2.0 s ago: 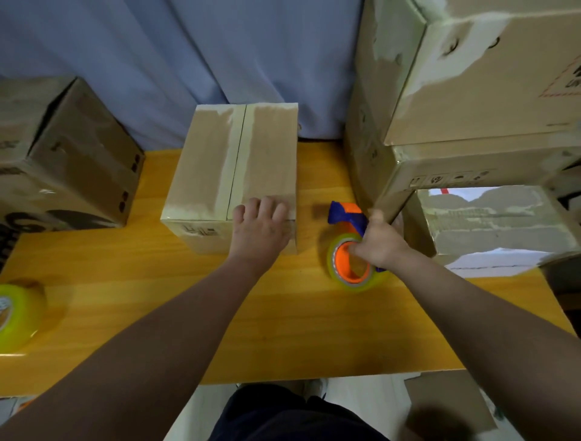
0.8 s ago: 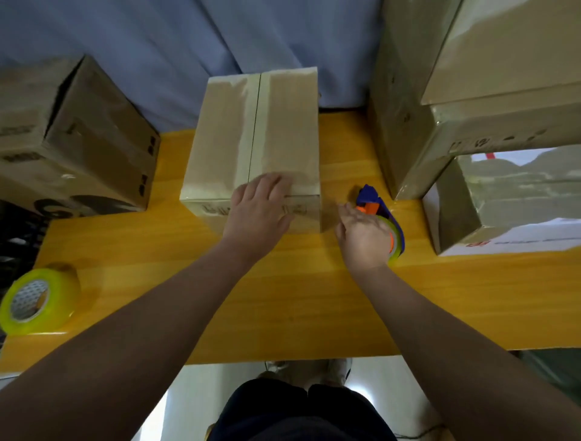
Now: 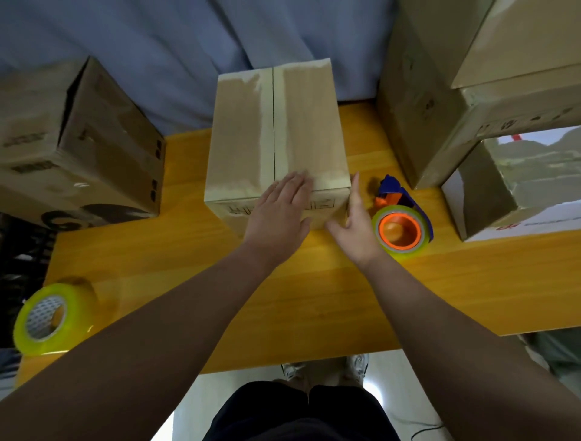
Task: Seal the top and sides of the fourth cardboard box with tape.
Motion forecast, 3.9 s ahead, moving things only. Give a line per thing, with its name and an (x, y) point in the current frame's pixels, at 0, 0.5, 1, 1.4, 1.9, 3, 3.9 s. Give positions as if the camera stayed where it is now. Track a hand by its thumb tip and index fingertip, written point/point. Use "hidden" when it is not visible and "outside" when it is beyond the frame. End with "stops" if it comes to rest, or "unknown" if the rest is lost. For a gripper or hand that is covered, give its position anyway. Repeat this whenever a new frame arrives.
left hand: (310, 213)/(309, 170) (300, 208)/(309, 170) (306, 194)/(311, 153) (309, 200)/(312, 153) (308, 210)/(311, 159) (230, 201)/(239, 166) (310, 193)/(308, 154)
right hand: (324, 225)/(357, 178) (357, 230)/(351, 181) (331, 217)/(348, 150) (327, 203)/(328, 145) (339, 196)/(321, 170) (224, 192)/(245, 151) (317, 192)/(314, 154)

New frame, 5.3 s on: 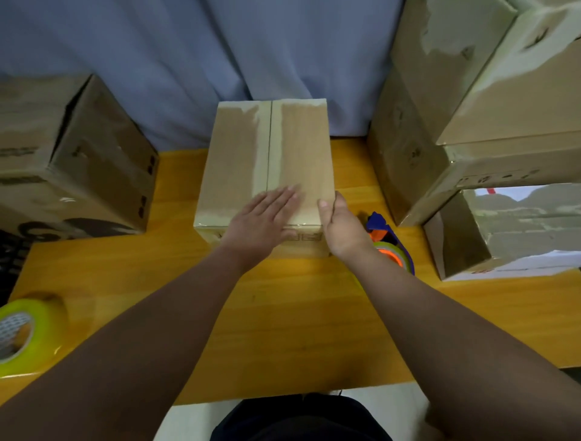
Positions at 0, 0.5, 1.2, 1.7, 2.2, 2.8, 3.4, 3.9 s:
small brown cardboard box with pale seams: (269, 173) (268, 175) (264, 198) (257, 188) (247, 184) (245, 190) (266, 188) (273, 178)
blue and orange tape dispenser with tape roll: (389, 250) (389, 250) (389, 250) (389, 250) (389, 250) (389, 250) (379, 258) (376, 254)
left hand: (297, 229)/(291, 192) (211, 223)/(225, 194) (235, 274)/(269, 238) (286, 233)/(299, 204) (182, 232)/(180, 183) (195, 263)/(213, 239) (341, 236)/(340, 195) (344, 214)/(343, 184)
right hand: (323, 195)/(330, 191) (322, 197)/(327, 200) (336, 207)/(353, 228) (322, 215)/(333, 220) (324, 185)/(329, 197) (279, 189)/(309, 192) (371, 228)/(376, 217) (389, 249)/(394, 232)

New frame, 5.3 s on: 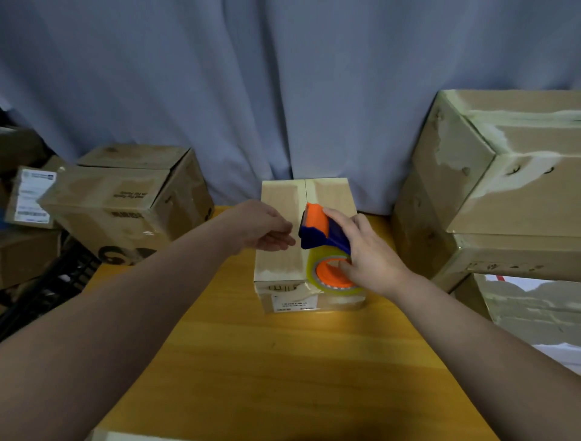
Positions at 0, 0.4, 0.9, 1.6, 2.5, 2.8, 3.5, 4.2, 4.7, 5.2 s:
blue and orange tape dispenser with tape roll: (332, 255) (332, 255) (311, 276) (308, 276) (307, 274) (306, 274) (313, 273) (315, 271) (312, 275) (316, 277)
left hand: (291, 224)/(291, 232) (242, 243)/(243, 250) (234, 267)/(215, 283) (231, 269)/(213, 283) (254, 284)/(238, 304) (254, 289)/(243, 315) (247, 283)/(246, 279) (268, 297)/(273, 248) (268, 294)/(274, 264) (281, 300)/(279, 261)
right hand: (332, 261)/(322, 203) (337, 256)/(314, 212) (328, 272)/(294, 245) (326, 272)/(293, 245) (325, 272)/(289, 250) (322, 272)/(288, 250) (320, 270)/(287, 250) (323, 271)/(287, 251) (318, 272)/(286, 253) (321, 274)/(283, 254)

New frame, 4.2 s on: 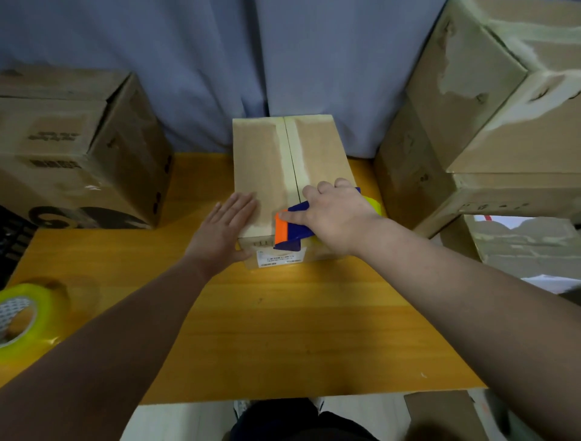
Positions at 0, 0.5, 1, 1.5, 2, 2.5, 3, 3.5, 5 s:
blue and orange tape dispenser with tape roll: (313, 223) (310, 226) (314, 228) (315, 227) (381, 220) (375, 222) (354, 223) (367, 229) (483, 230)
left hand: (252, 254)/(254, 198) (253, 251)/(258, 217) (269, 256)/(264, 213) (278, 258)/(266, 210) (273, 258)/(265, 211) (323, 256)/(310, 211) (301, 249)/(294, 207) (306, 250)/(303, 207) (351, 245)/(347, 209)
right hand: (316, 222)/(274, 201) (312, 223)/(273, 204) (315, 226)/(269, 205) (317, 227)/(273, 206) (375, 216)/(332, 199) (372, 221)/(332, 205) (344, 228)/(317, 210) (354, 226)/(315, 202) (466, 224)/(418, 204)

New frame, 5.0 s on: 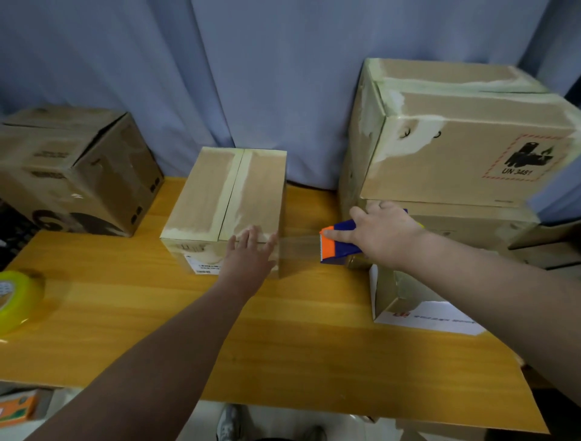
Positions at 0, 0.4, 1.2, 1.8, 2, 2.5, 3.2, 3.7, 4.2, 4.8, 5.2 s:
blue and orange tape dispenser with tape roll: (359, 243) (334, 253) (322, 295) (311, 295) stops
left hand: (275, 257)/(275, 226) (271, 255)/(271, 231) (278, 252)/(274, 225) (285, 256)/(275, 227) (284, 256)/(274, 227) (260, 259)/(261, 225) (265, 258)/(261, 223) (257, 261)/(260, 227) (255, 263)/(257, 233) (233, 266)/(236, 231) (158, 252)/(173, 229)
right hand: (359, 240)/(318, 221) (328, 266)/(326, 258) (323, 289)/(337, 282) (292, 257)/(281, 267) (292, 255)/(295, 253) (288, 260)/(302, 254) (301, 260)/(292, 249) (281, 261)/(279, 219) (271, 262)/(264, 225) (279, 260)/(265, 234) (216, 242)/(229, 215)

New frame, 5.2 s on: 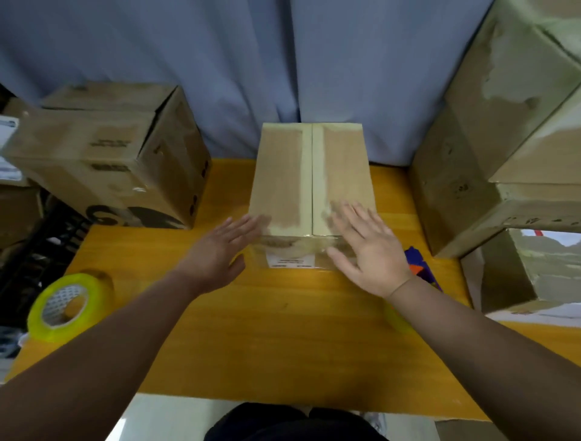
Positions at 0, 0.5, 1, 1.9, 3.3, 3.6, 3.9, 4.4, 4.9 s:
small brown cardboard box with pale seams: (312, 191) (312, 191) (312, 191) (312, 191) (312, 192) (312, 193) (288, 194) (315, 190) (371, 185)
blue and orange tape dispenser with tape roll: (415, 284) (415, 284) (415, 284) (415, 284) (415, 284) (415, 284) (415, 284) (406, 300) (408, 307)
left hand: (248, 253)/(259, 225) (264, 236)/(274, 206) (273, 248)/(274, 200) (357, 241)/(358, 200) (259, 245)/(273, 210) (257, 248)/(277, 230) (331, 262)/(342, 236) (350, 239)/(363, 196) (407, 223)/(415, 190)
right hand: (325, 242)/(328, 208) (268, 231)/(283, 195) (270, 246)/(287, 199) (365, 243)/(366, 247) (379, 215)/(394, 230) (351, 222)/(347, 225) (350, 224)/(349, 234) (396, 332)/(409, 262) (379, 292)/(377, 250)

